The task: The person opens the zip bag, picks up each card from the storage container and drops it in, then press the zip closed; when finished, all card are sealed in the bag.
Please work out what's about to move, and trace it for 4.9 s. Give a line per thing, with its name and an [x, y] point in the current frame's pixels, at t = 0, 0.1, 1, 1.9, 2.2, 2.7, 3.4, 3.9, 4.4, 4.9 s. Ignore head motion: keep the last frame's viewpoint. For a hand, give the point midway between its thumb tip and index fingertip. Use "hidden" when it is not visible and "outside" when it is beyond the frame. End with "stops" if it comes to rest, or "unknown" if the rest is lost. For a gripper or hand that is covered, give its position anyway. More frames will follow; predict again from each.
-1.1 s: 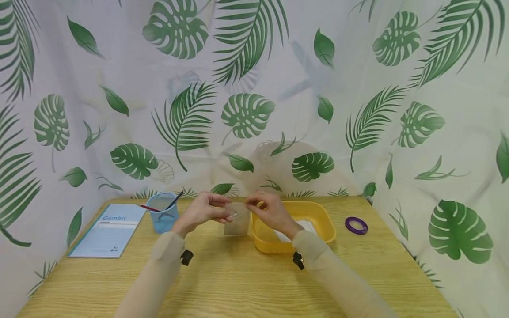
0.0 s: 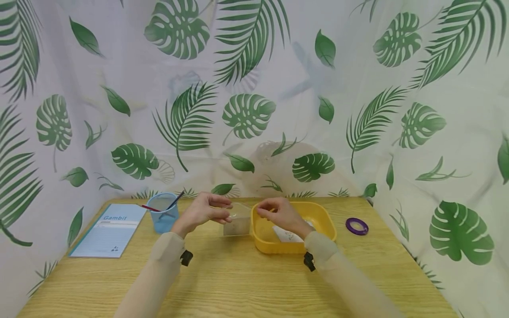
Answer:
white printed card: [286, 234] [286, 234] [286, 234] [286, 234] [288, 232] [288, 232] [287, 223] [279, 214] [274, 208] [268, 204]
right hand: [264, 207] [266, 207] [288, 216] [294, 221] [293, 223] [293, 223] [294, 207] [290, 199] [286, 195] [282, 192]

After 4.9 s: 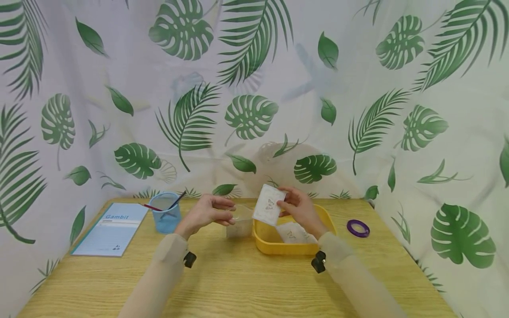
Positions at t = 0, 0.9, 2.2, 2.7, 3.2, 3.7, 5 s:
white printed card: [270, 205] [269, 195] [244, 196] [242, 203] [239, 215] [238, 226] hidden
right hand: [283, 193] [284, 185] [262, 186] [259, 188] [255, 197] [257, 205] [289, 209]

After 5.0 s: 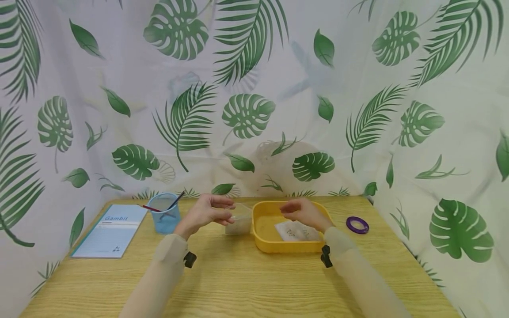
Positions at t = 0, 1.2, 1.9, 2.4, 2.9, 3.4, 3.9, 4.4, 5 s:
white printed card: [289, 231] [290, 231] [289, 226] [280, 216] [274, 204] [264, 196] [256, 191] [247, 190] [244, 197]
right hand: [288, 208] [295, 221] [293, 211] [288, 201] [285, 190] [279, 184] [273, 180] [266, 180] [260, 185]

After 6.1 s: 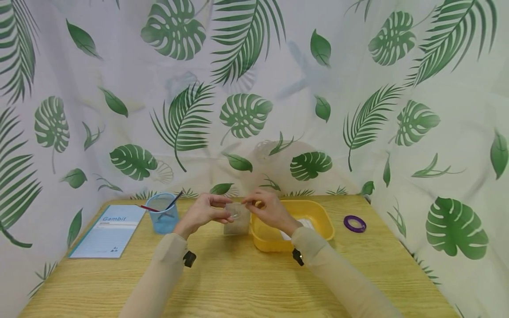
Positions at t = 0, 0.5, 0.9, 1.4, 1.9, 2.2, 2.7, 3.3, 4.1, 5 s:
white printed card: [286, 235] [286, 235] [286, 235] [286, 235] [286, 235] [286, 235] [290, 231] [285, 224] [269, 203] [265, 189]
right hand: [253, 201] [255, 202] [265, 203] [282, 202] [296, 211] [298, 216] [298, 221] [294, 207] [284, 189] [281, 179]

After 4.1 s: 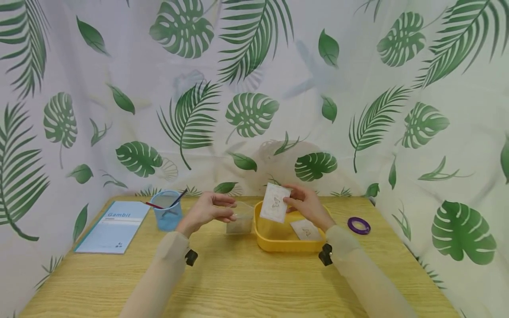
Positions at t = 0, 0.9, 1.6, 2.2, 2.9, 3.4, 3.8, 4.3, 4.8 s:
white printed card: [275, 203] [271, 189] [251, 187] [244, 202] [244, 204] [240, 221] [240, 221] hidden hidden
right hand: [288, 189] [286, 179] [270, 179] [260, 189] [260, 191] [257, 202] [260, 203] [273, 203] [296, 209]

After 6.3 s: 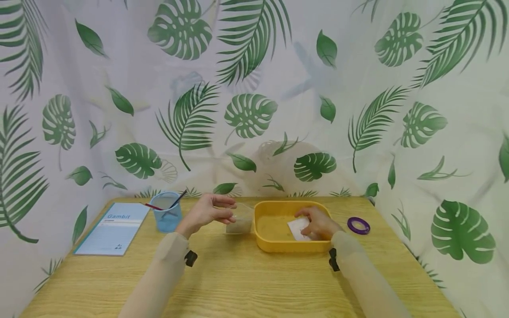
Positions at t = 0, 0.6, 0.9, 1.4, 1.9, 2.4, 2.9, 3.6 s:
white printed card: [301, 230] [293, 223] [284, 217] [274, 205] [265, 198] [259, 189] [252, 185] [245, 192]
right hand: [302, 220] [297, 207] [292, 200] [286, 192] [281, 186] [279, 180] [272, 178] [264, 184]

